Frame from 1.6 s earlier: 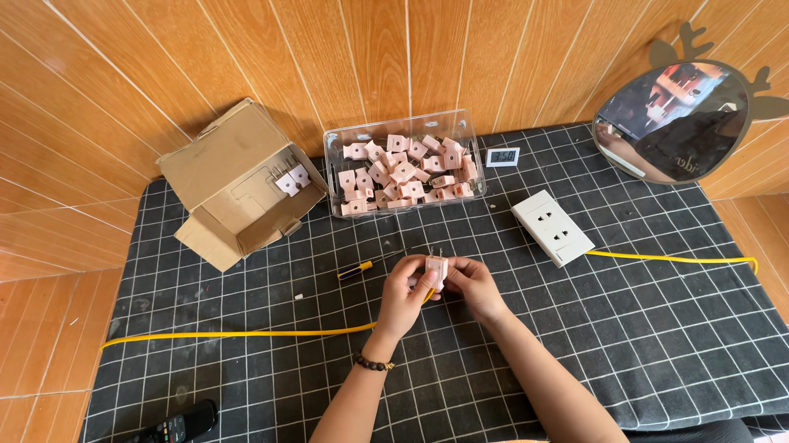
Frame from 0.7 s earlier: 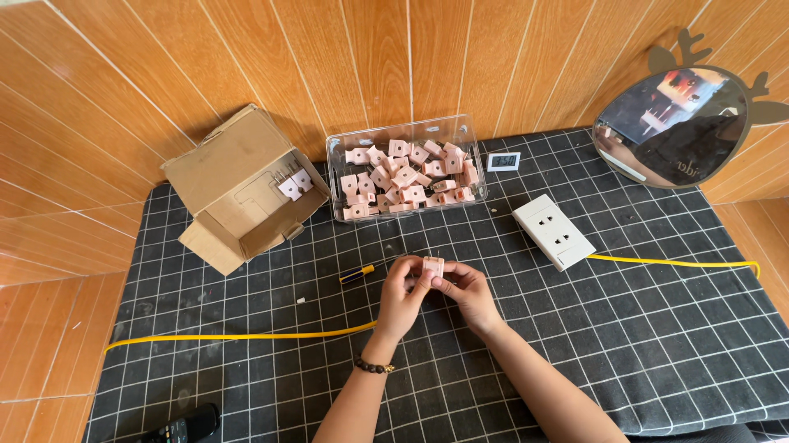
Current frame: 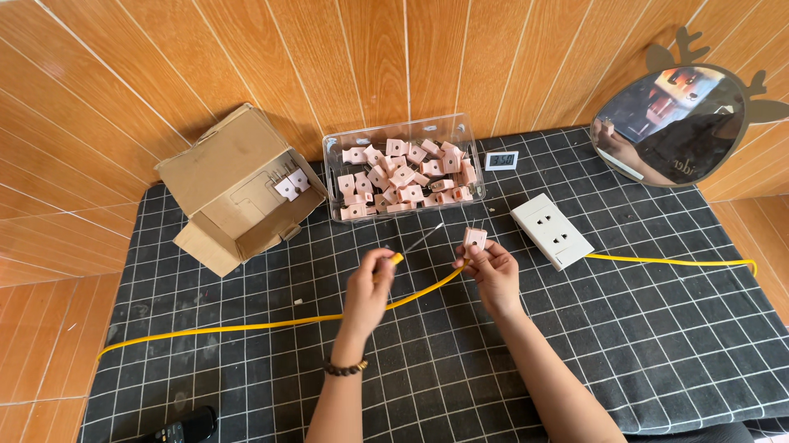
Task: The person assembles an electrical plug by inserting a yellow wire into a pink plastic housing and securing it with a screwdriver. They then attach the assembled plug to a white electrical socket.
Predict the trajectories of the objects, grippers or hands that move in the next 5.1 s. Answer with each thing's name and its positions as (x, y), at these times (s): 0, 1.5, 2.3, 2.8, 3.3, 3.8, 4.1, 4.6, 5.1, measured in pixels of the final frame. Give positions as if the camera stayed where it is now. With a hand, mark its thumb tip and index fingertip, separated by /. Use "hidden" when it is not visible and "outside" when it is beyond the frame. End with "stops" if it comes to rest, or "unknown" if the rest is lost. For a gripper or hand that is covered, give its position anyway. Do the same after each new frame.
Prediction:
pink plug with yellow cable: (475, 240) (469, 244) (471, 240) (465, 242) stops
yellow and black screwdriver: (399, 256) (422, 272) stops
left hand: (390, 267)/(393, 257) (426, 274)/(424, 267) (422, 277)/(421, 266) (425, 280)/(422, 269) (422, 271)/(419, 265) (418, 272)/(422, 265) (418, 273)/(422, 264) (423, 275)/(423, 264) (413, 272)/(411, 256)
right hand: (470, 246)/(468, 241) (460, 253)/(473, 247) (464, 249)/(468, 245) (459, 253)/(464, 246) stops

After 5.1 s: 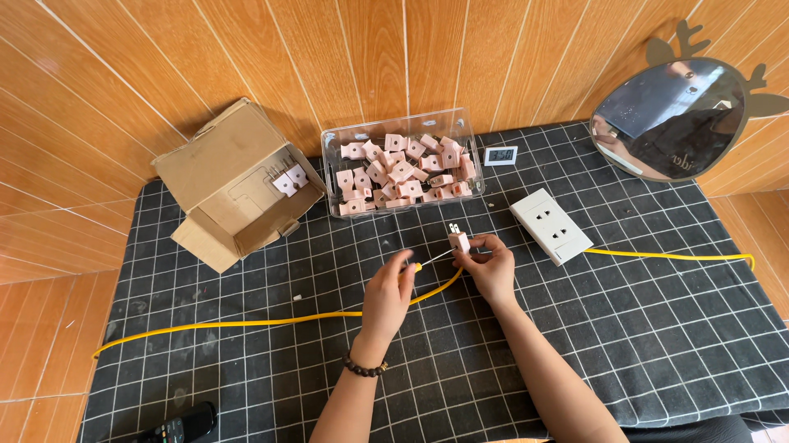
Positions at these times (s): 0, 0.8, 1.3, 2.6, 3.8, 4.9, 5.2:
yellow and black screwdriver: (419, 266) (423, 264) (425, 265) (423, 268) (422, 266) (383, 262) (377, 268)
left hand: (412, 269)/(410, 253) (418, 270)/(425, 261) (420, 274)/(432, 269) (426, 275)/(422, 265) (412, 273)/(424, 266) (384, 266)/(383, 255) (465, 305)/(467, 302)
right hand: (452, 253)/(465, 244) (452, 253)/(465, 243) (454, 251)/(466, 241) (460, 242)/(460, 230) (457, 256)/(466, 240) (461, 245)/(456, 237) (475, 249)/(460, 230)

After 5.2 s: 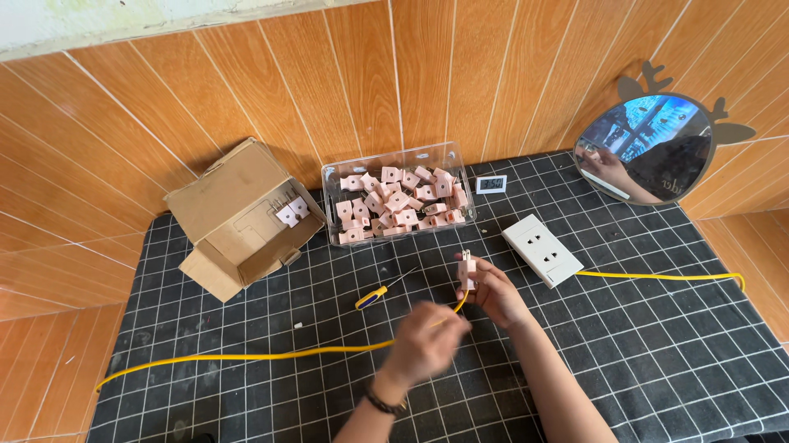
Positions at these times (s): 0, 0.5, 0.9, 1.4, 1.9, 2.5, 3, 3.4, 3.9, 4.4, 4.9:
pink plug with yellow cable: (467, 271) (452, 293) (444, 302) (421, 298) (428, 290) stops
white socket with yellow cable: (542, 250) (542, 250) (542, 250) (439, 298) stops
left hand: (462, 328)/(464, 325) (447, 313)/(436, 284) (443, 313)/(441, 293) (425, 307)/(418, 290) (439, 296)/(432, 286) (446, 318)/(426, 276) (445, 317)/(419, 266) (445, 316)/(414, 264) (444, 316)/(418, 267) (446, 317)/(426, 275) (446, 319)/(428, 278)
right hand: (471, 273)/(456, 255) (452, 284)/(443, 291) (511, 256)/(566, 231) (434, 329)/(435, 275) (438, 328)/(436, 271) (441, 330)/(438, 272) (439, 329)/(440, 266) (443, 327)/(447, 253) (439, 328)/(440, 267) (439, 329)/(437, 273) (437, 331)/(436, 273)

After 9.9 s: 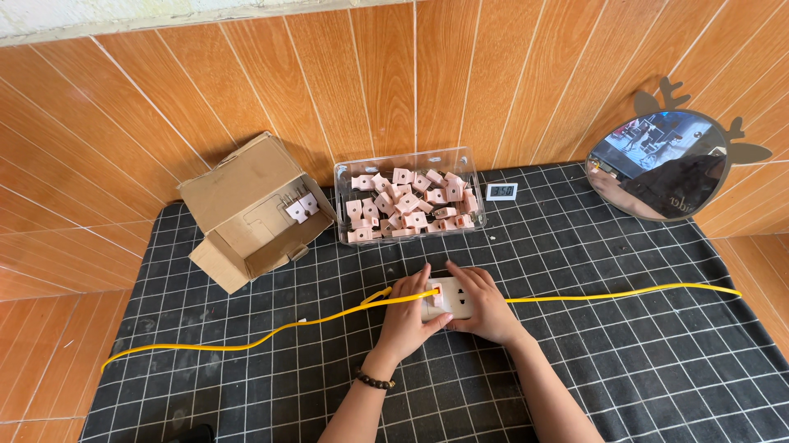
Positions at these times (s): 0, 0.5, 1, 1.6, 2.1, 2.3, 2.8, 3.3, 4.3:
pink plug with yellow cable: (436, 294) (436, 294) (436, 294) (436, 294) (436, 294) (436, 294) (436, 294) (435, 294) (464, 293)
left hand: (449, 315)/(429, 267) (450, 317)/(433, 278) (449, 316)/(433, 279) (449, 316)/(421, 263) (451, 318)/(431, 271) (450, 316)/(420, 264) (450, 316)/(422, 264) (440, 302)/(438, 282) (471, 298)/(467, 285)
right hand: (444, 328)/(447, 266) (443, 328)/(444, 277) (444, 327)/(444, 277) (447, 328)/(456, 255) (443, 330)/(443, 273) (443, 327)/(454, 257) (442, 325)/(449, 263) (442, 329)/(450, 263) (447, 328)/(471, 249)

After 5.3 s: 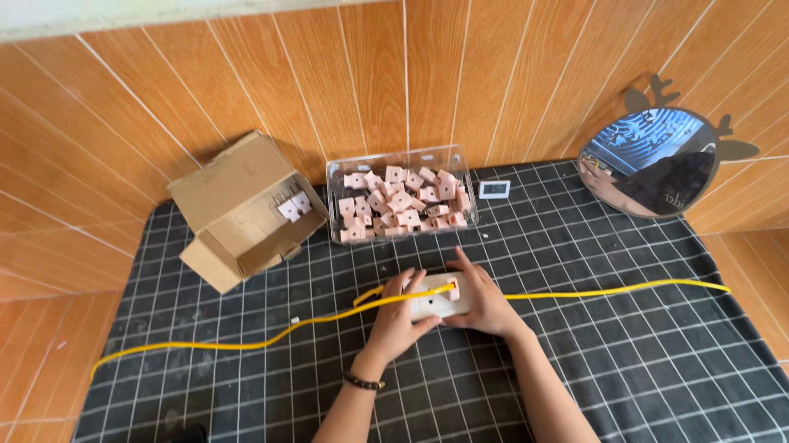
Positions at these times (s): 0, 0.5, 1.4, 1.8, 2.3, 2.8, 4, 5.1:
right hand: (444, 327)/(458, 248) (440, 322)/(453, 253) (441, 319)/(444, 266) stops

